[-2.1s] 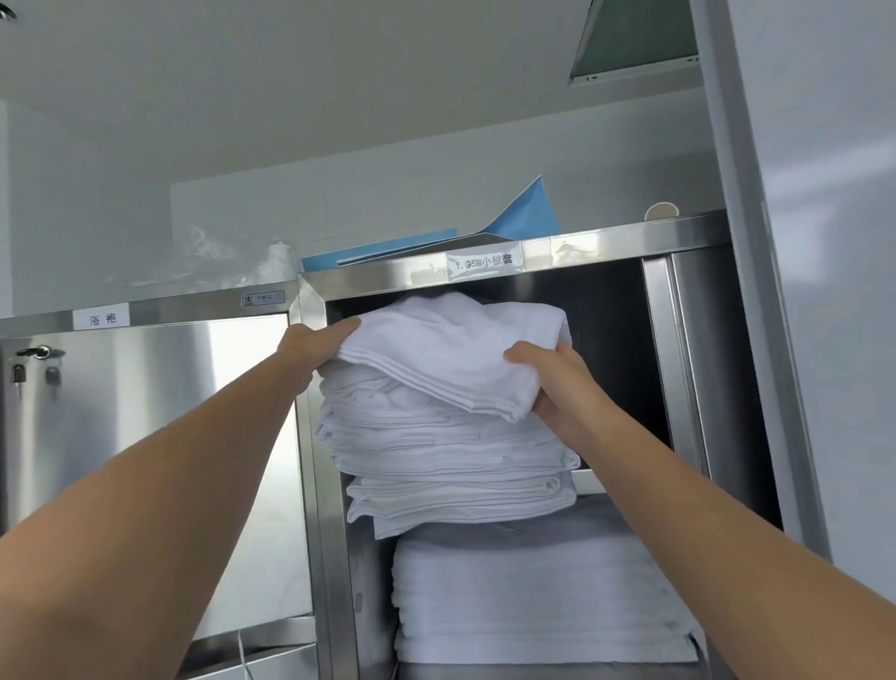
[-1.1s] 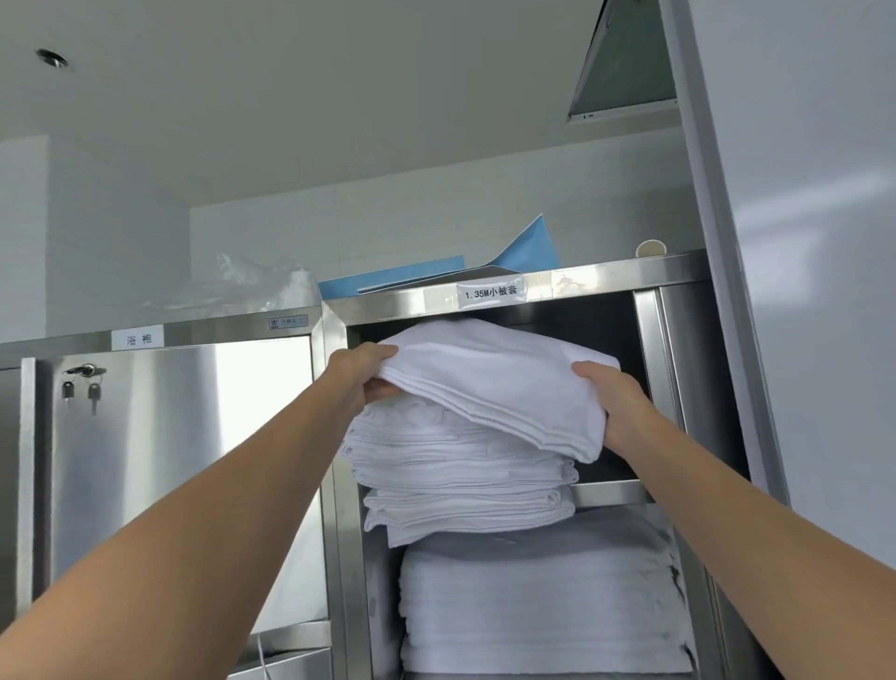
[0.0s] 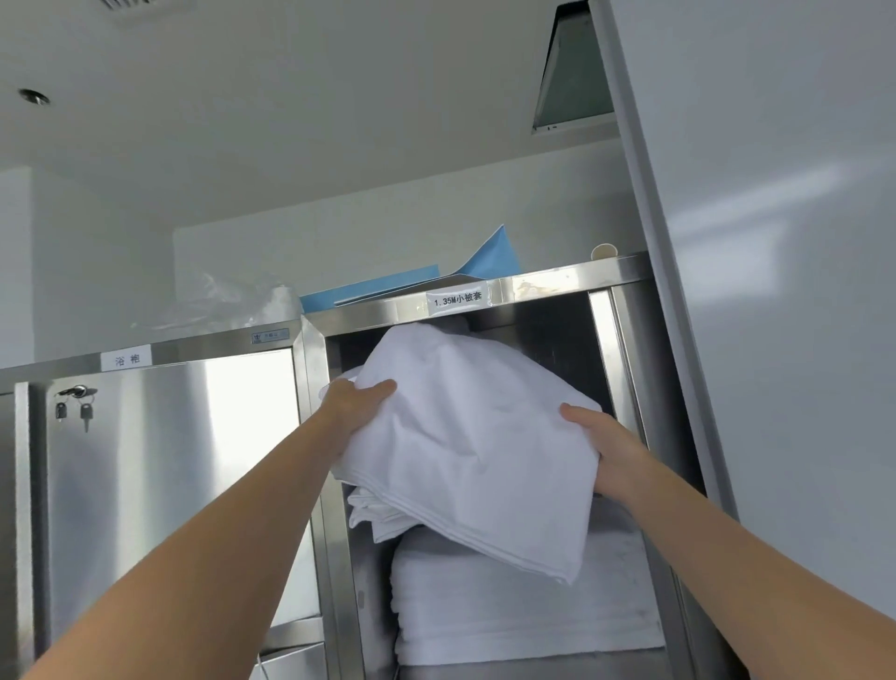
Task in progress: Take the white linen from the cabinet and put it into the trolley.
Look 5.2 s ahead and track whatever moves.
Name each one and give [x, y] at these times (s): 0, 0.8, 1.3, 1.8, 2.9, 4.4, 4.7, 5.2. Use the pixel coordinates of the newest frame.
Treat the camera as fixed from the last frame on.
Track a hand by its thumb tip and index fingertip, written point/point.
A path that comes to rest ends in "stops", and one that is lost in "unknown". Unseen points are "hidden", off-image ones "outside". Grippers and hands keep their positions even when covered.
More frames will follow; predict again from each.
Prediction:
folded white linen: [473, 442] [468, 480] [495, 476] [522, 527] outside hidden hidden hidden
left hand: [398, 375]/[373, 385] [404, 371]/[389, 380] [427, 415]/[412, 424] [406, 383]/[386, 402] unknown
right hand: [555, 410]/[543, 412] [563, 462]/[547, 449] [573, 442]/[567, 440] [606, 435]/[603, 430] outside/[169, 638] unknown

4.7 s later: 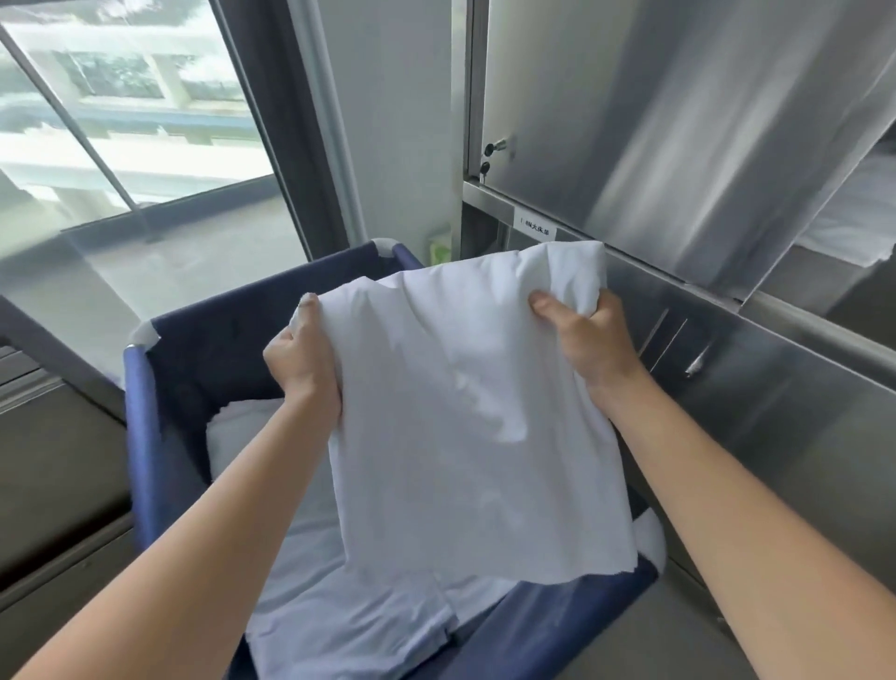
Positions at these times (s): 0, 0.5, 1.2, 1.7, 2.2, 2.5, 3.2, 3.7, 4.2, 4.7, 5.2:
folded white linen: [469, 409] [395, 408] [370, 445] [400, 516] [397, 516] [405, 523] [396, 511] [380, 491] [333, 523] [342, 536] [342, 516]
left hand: [310, 294]/[309, 340] [248, 343]/[269, 361] [275, 433]/[276, 464] [347, 564]/[352, 580] [339, 547]/[315, 545] [334, 508]/[308, 493] [361, 457]/[340, 452] [328, 444]/[312, 457] [248, 485]/[229, 499] [280, 494]/[247, 476] [269, 511]/[248, 529]
right hand: [534, 294]/[535, 295] [425, 315]/[429, 310] [397, 397]/[397, 394] [439, 500]/[439, 501] [422, 443]/[419, 463] [419, 462]/[423, 472] [419, 451]/[422, 446] [400, 431]/[404, 435] [366, 478]/[376, 474] [363, 482]/[372, 481] [344, 465]/[348, 467]

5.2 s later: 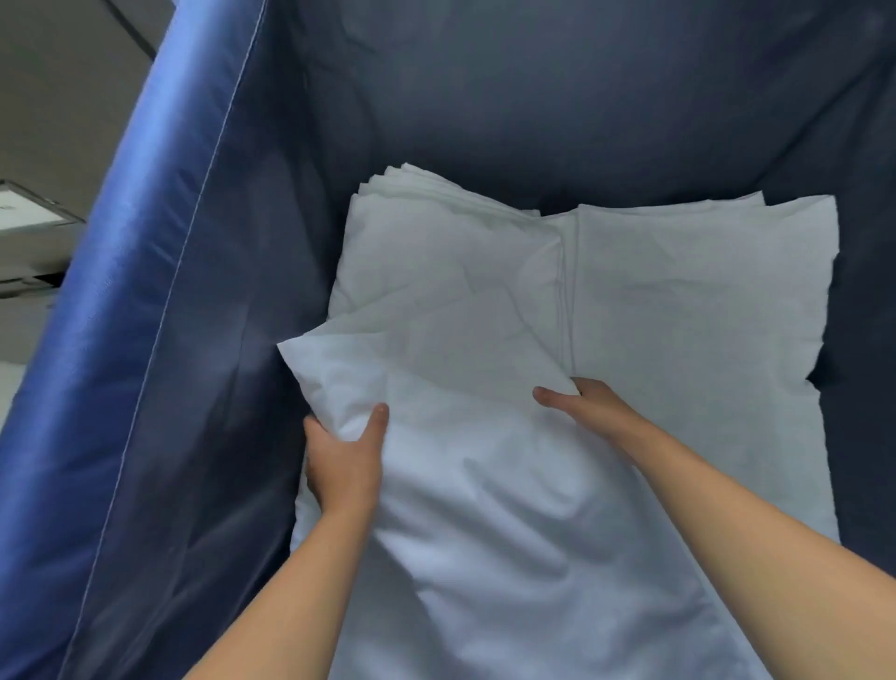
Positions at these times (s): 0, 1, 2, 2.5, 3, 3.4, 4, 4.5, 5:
folded white linen: [490, 484] [690, 398] [710, 435] [689, 440] [686, 451] [705, 441] [684, 445] stops
left hand: [382, 401]/[345, 406] [579, 277]/[562, 280] [663, 461]/[613, 443] [628, 538]/[607, 530] [630, 469]/[571, 448] [661, 342]/[639, 280] [651, 340]/[621, 289] [659, 402]/[630, 339] [641, 575]/[629, 484]
right hand: [533, 390]/[536, 390] [772, 337]/[783, 334] [780, 462]/[796, 472] [796, 556]/[833, 587] [769, 509]/[819, 463] [722, 338]/[790, 288] [698, 355]/[760, 313] [690, 399]/[747, 366] [682, 573]/[733, 530]

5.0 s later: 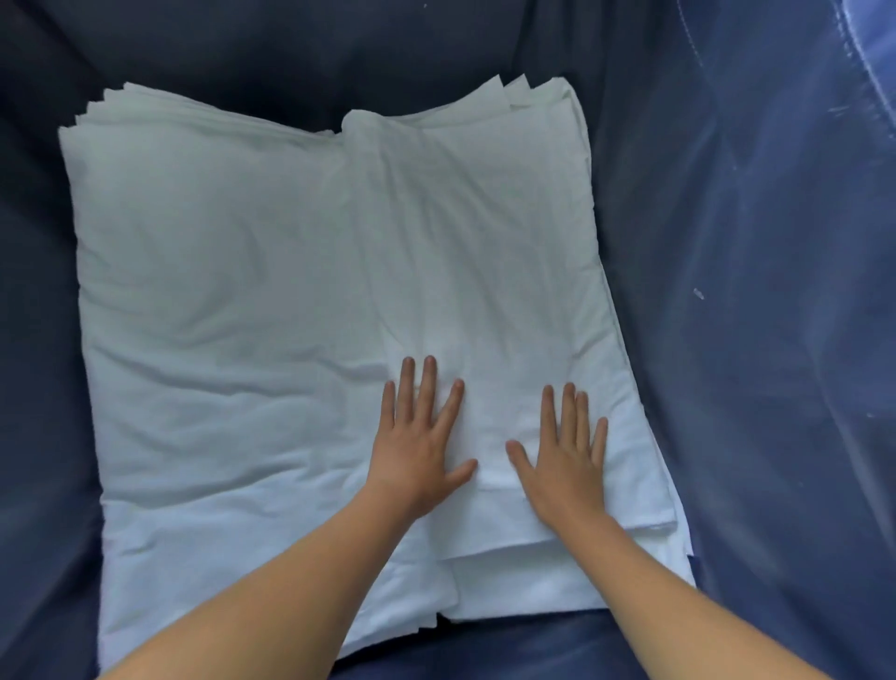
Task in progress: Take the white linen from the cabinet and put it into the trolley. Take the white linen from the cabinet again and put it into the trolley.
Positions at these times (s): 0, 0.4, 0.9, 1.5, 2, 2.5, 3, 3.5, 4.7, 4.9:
left hand: [476, 452]/[455, 376] [470, 461]/[460, 372] [417, 285]/[406, 303] unknown
right hand: [511, 439]/[550, 390] [510, 440]/[550, 385] [518, 320]/[514, 327] unknown

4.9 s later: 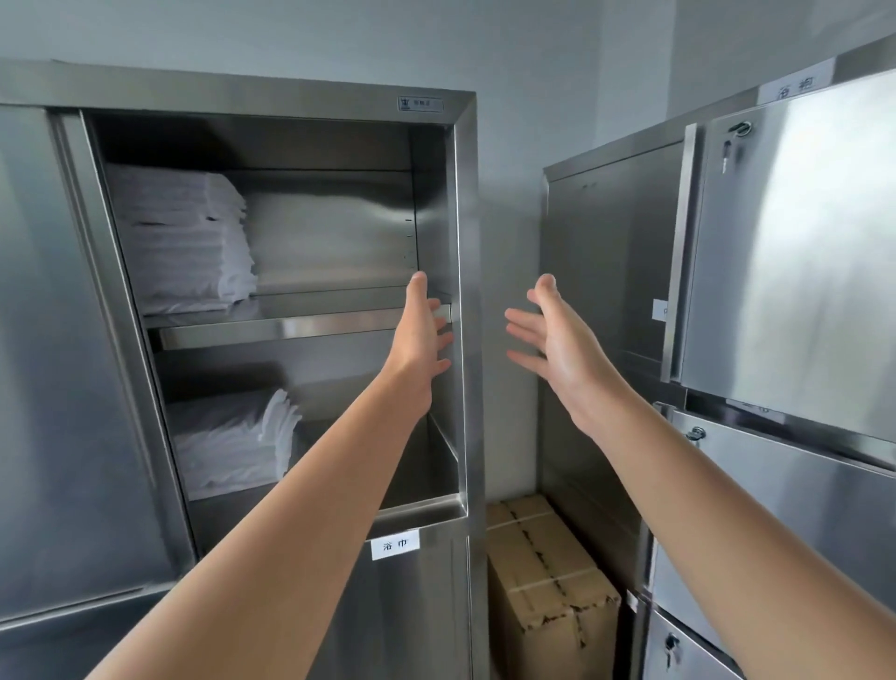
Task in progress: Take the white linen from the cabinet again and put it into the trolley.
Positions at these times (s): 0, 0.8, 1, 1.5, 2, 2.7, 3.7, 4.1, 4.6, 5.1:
left hand: [423, 276]/[444, 297] [735, 285]/[758, 316] outside outside outside outside unknown
right hand: [540, 275]/[526, 284] outside/[882, 281] outside outside outside unknown

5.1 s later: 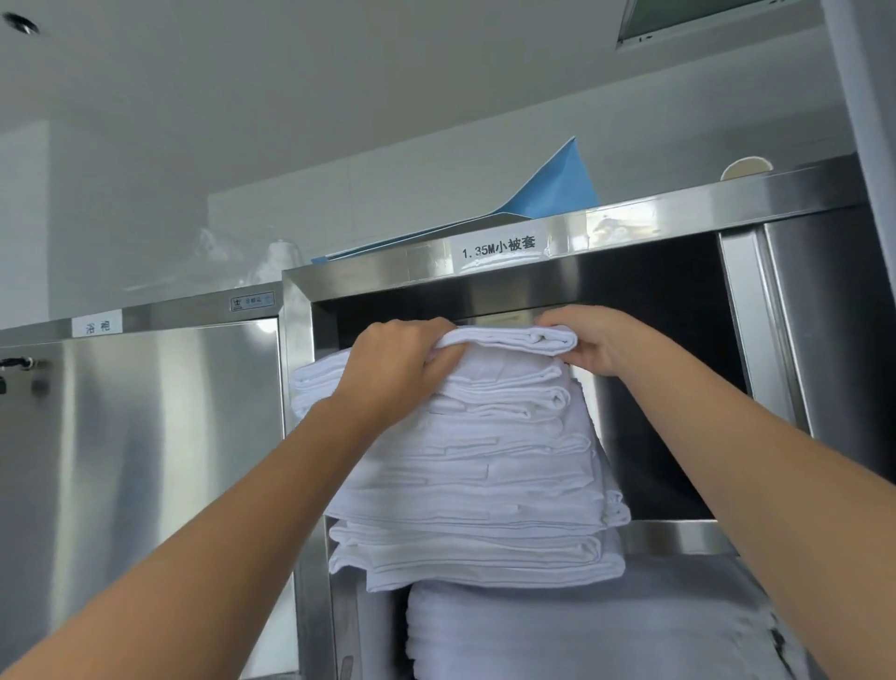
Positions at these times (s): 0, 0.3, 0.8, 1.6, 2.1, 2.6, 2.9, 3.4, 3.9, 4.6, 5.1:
folded white linen: [441, 344] [448, 346] [444, 350] [424, 353] [433, 350] [416, 349] [401, 350] [365, 388] [417, 388] [442, 428] [419, 477]
left hand: [469, 337]/[454, 340] [471, 362]/[453, 336] [320, 360]/[309, 371] [327, 337]/[344, 345] [330, 366]/[336, 348] [395, 393]/[392, 361] [390, 381]/[389, 373] [312, 379]/[309, 374] [312, 328]/[333, 363] [319, 367]/[343, 377] [299, 370]/[328, 383]
right hand: [536, 331]/[536, 328] [539, 326]/[538, 326] [540, 325]/[547, 330] [342, 365]/[376, 338] [370, 343]/[375, 326] [363, 345]/[373, 335] [348, 350]/[362, 342] [267, 401]/[311, 373] [481, 359]/[548, 347] [516, 353]/[561, 383] [492, 362]/[541, 379]

